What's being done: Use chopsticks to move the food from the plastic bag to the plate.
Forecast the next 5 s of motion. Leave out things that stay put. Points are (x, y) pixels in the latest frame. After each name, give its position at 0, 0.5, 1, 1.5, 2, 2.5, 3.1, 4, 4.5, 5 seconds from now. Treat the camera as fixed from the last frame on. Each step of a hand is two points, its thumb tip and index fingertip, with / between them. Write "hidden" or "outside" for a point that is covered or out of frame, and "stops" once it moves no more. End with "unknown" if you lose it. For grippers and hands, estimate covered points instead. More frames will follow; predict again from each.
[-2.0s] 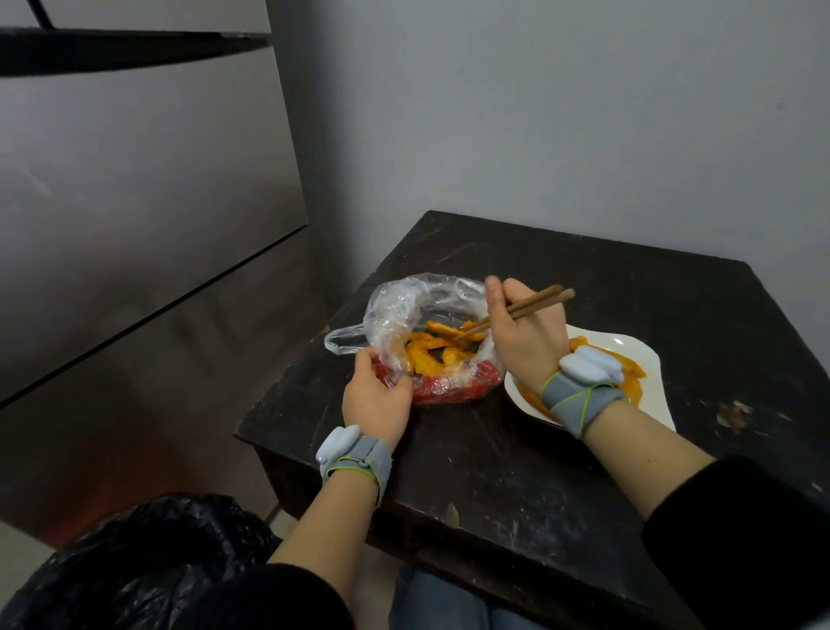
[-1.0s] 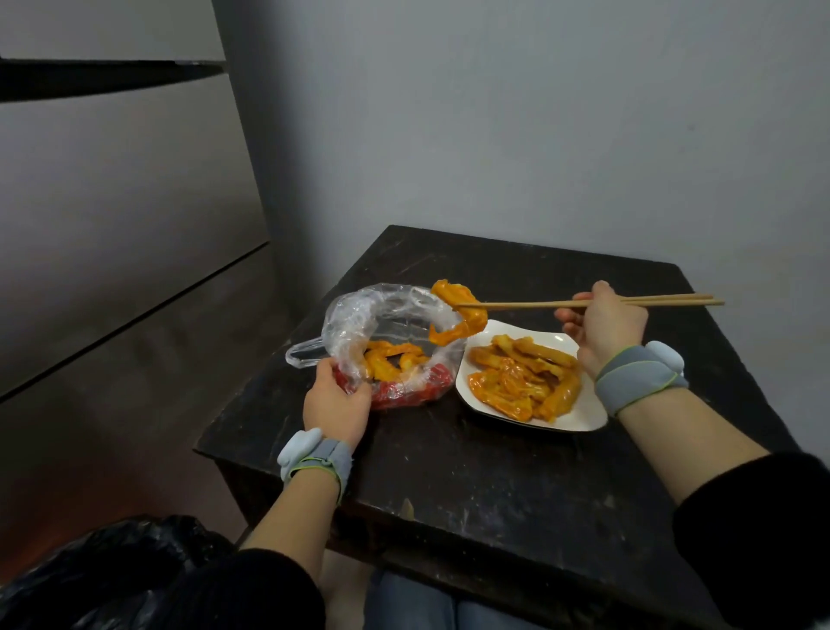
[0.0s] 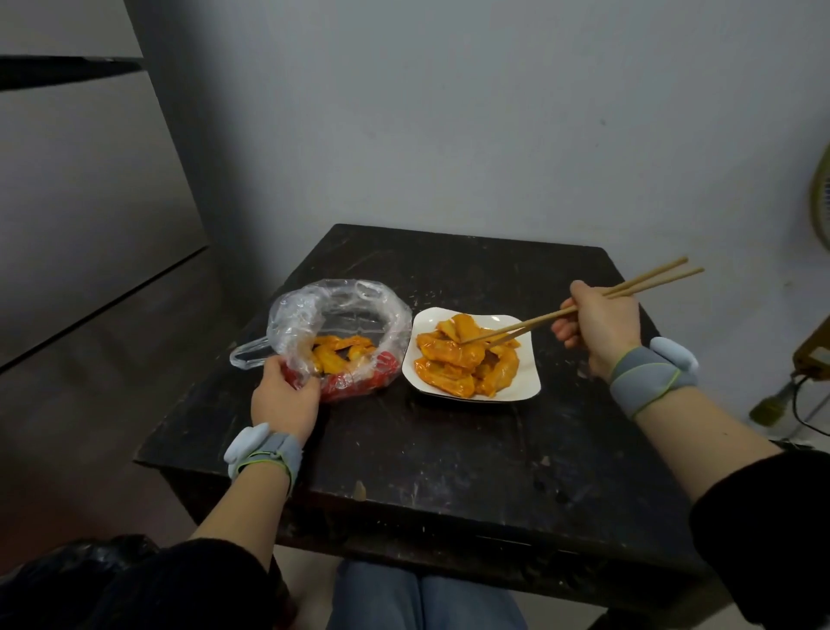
wooden chopsticks: (580, 307) (556, 293) (554, 286) (523, 264) (525, 284) (439, 290) (387, 330) (387, 328) (396, 321) (404, 319)
orange glazed food piece: (468, 338) (467, 345) (470, 354) (470, 356) (470, 356) hidden hidden hidden hidden hidden
left hand: (314, 371)/(295, 360) (312, 371)/(297, 362) (313, 372)/(296, 361) (312, 370)/(295, 358) (313, 370)/(296, 358) (306, 363)/(291, 355) (299, 361)/(290, 357) (303, 363)/(295, 356) stops
right hand: (576, 284)/(563, 305) (541, 270)/(540, 288) (541, 259)/(542, 277) (507, 233)/(496, 264) (511, 256)/(503, 284) (417, 263)/(412, 292) (356, 311)/(375, 338) (374, 298)/(381, 332) (398, 290)/(383, 316) (389, 296)/(382, 317)

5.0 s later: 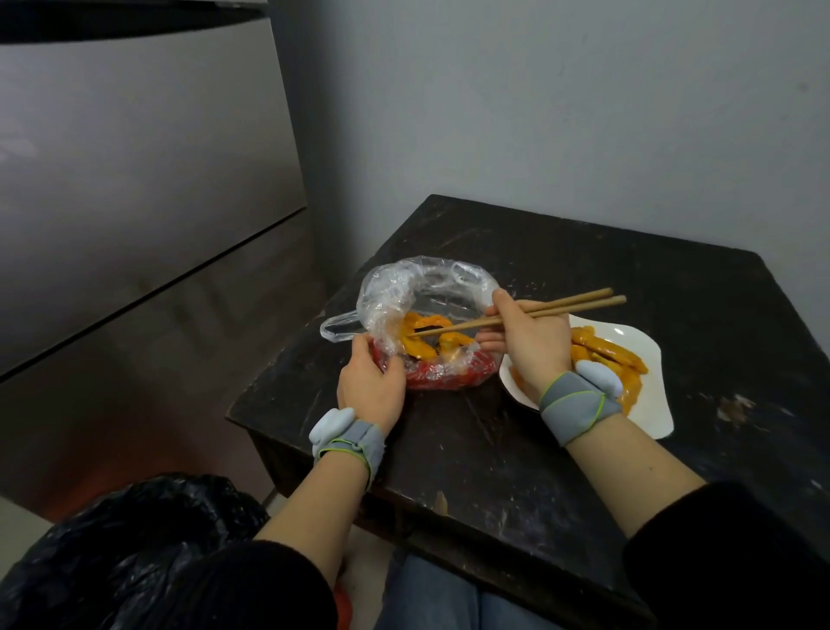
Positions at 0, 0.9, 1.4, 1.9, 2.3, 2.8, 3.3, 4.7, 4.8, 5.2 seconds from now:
wooden chopsticks: (510, 318) (458, 329) (506, 308) (554, 303) (650, 298) (703, 310) (673, 294) (510, 304) (495, 305) (466, 314)
orange glazed food piece: (420, 329) (415, 313) (426, 306) (455, 285) (519, 275) (563, 325) (563, 337) (570, 331) stops
left hand: (395, 347)/(382, 337) (391, 348)/(381, 338) (388, 350)/(379, 339) (390, 349)/(380, 338) (393, 354)/(381, 343) (393, 354)/(382, 342) (392, 354)/(380, 343) (375, 344)/(376, 352) stops
right hand: (496, 289)/(485, 313) (430, 297)/(440, 325) (520, 275)/(492, 301) (571, 284)/(543, 296) (664, 275)/(635, 287) (714, 287)/(679, 304) (666, 267)/(652, 290) (494, 281)/(488, 301) (476, 283)/(472, 303) (448, 286)/(441, 315)

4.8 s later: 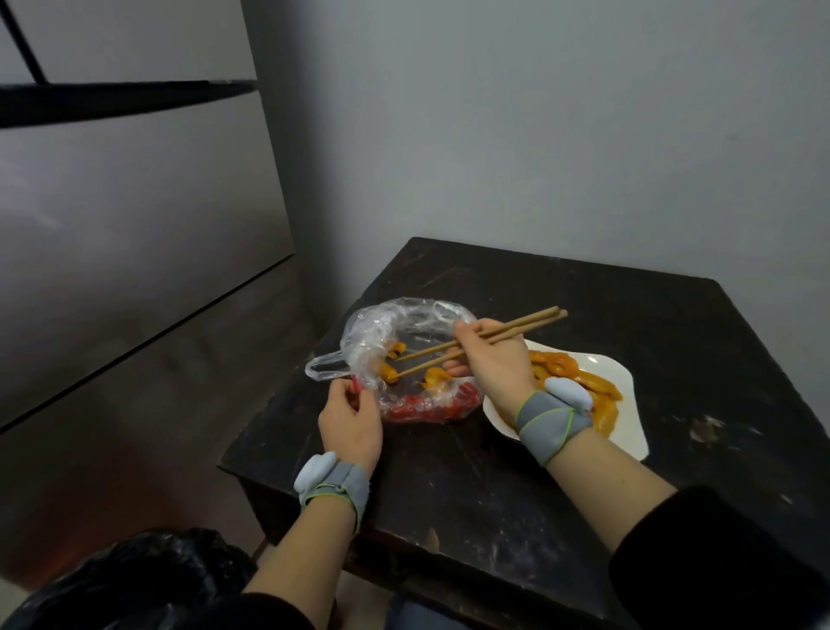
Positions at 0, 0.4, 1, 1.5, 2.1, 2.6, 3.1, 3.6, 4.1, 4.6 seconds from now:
wooden chopsticks: (476, 342) (449, 351) (458, 355) (438, 378) (443, 375) (461, 337) (440, 348) (459, 341) (517, 338) (650, 355)
orange glazed food piece: (389, 364) (395, 364) (410, 357) (417, 344) (438, 334) (423, 336) (420, 327) (427, 330) (447, 312) (554, 337)
left hand: (362, 383)/(366, 393) (362, 380)/(366, 391) (362, 377)/(364, 392) (363, 377)/(364, 391) (370, 381)/(368, 396) (367, 380)/(366, 395) (366, 379)/(366, 395) (369, 378)/(368, 394) (374, 381)/(372, 392) (383, 395)/(379, 399)
right hand: (457, 322)/(454, 340) (431, 326)/(425, 353) (438, 328)/(438, 358) (422, 353)/(428, 373) (424, 352)/(433, 362) (440, 325)/(438, 333) (420, 335)/(419, 333) (441, 323)/(436, 331) (483, 309)/(474, 319) (604, 325)/(590, 338)

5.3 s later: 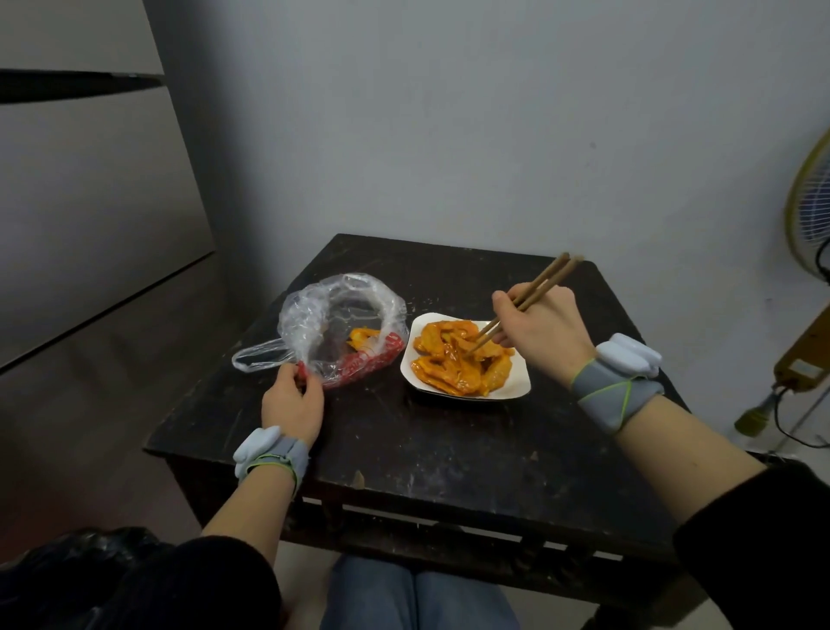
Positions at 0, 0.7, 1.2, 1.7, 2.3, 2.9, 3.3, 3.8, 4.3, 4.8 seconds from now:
wooden chopsticks: (523, 304) (474, 272) (388, 304) (369, 307) (370, 297) (427, 271) (498, 259) (513, 275) (507, 251) (419, 299)
small orange food strip: hidden hidden hidden (321, 316) (324, 318) (353, 300) (414, 311) (445, 357) (444, 357) hidden
left hand: (311, 369)/(308, 374) (313, 366)/(286, 361) (315, 320)/(298, 330) (273, 330)/(286, 330) (275, 328)/(287, 328) (281, 325)/(290, 330) (301, 335)/(281, 335) (301, 342)/(265, 336) (303, 346)/(266, 337) (318, 358)/(273, 332)
right hand: (497, 290)/(498, 321) (449, 256)/(442, 278) (362, 295)/(356, 300) (354, 293)/(347, 301) (358, 279)/(355, 301) (404, 252)/(401, 277) (475, 246)/(478, 258) (493, 267)/(496, 274) (478, 247)/(478, 261) (400, 288)/(396, 308)

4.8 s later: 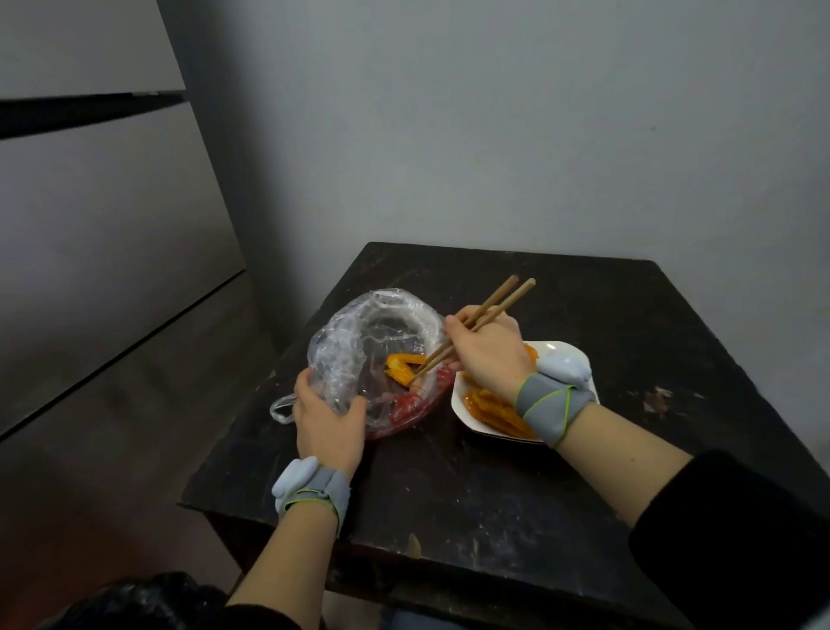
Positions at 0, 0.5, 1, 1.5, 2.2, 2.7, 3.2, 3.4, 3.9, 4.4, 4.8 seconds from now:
wooden chopsticks: (472, 327) (457, 345) (439, 348) (395, 388) (484, 337) (512, 331) (466, 335) (474, 325) (563, 298) (669, 320) (695, 338)
orange glazed food piece: (402, 368) (386, 364) (383, 368) (385, 358) (388, 349) (386, 339) (378, 353) (386, 347) (439, 315) (523, 334) (549, 360)
left hand: (358, 394)/(309, 366) (360, 396)/(312, 367) (352, 394)/(312, 368) (352, 395)/(313, 371) (348, 394)/(311, 370) (350, 394)/(314, 371) (352, 398)/(319, 372) (351, 396)/(319, 372) (360, 395)/(326, 373) stops
right hand: (449, 315)/(445, 338) (438, 323)/(429, 345) (417, 327)/(412, 345) (375, 367)/(384, 386) (471, 321)/(456, 331) (499, 314)/(484, 325) (456, 315)/(439, 333) (470, 303)/(454, 322) (557, 279)/(539, 291) (663, 309)/(650, 314) (682, 328)/(679, 329)

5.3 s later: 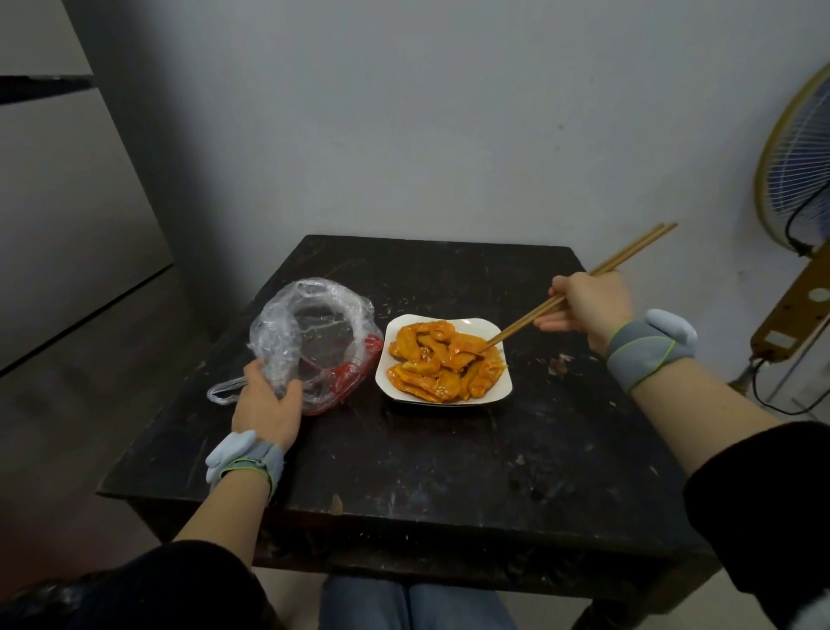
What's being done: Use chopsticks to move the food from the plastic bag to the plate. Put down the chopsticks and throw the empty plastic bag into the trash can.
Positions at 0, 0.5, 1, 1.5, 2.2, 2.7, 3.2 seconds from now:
wooden chopsticks: (576, 288) (511, 265) (346, 350) (337, 390) stops
clear plastic bag with red print: (314, 344) (309, 344) (224, 351) (225, 356) (94, 440) outside outside
left hand: (293, 378)/(261, 358) (265, 373)/(267, 380) (154, 379)/(164, 392) (154, 390)/(164, 402) outside/(2, 459) outside outside
right hand: (557, 284)/(551, 297) (484, 250)/(478, 261) (328, 345)/(344, 346) (337, 378)/(329, 373) (166, 389)/(173, 352) outside outside

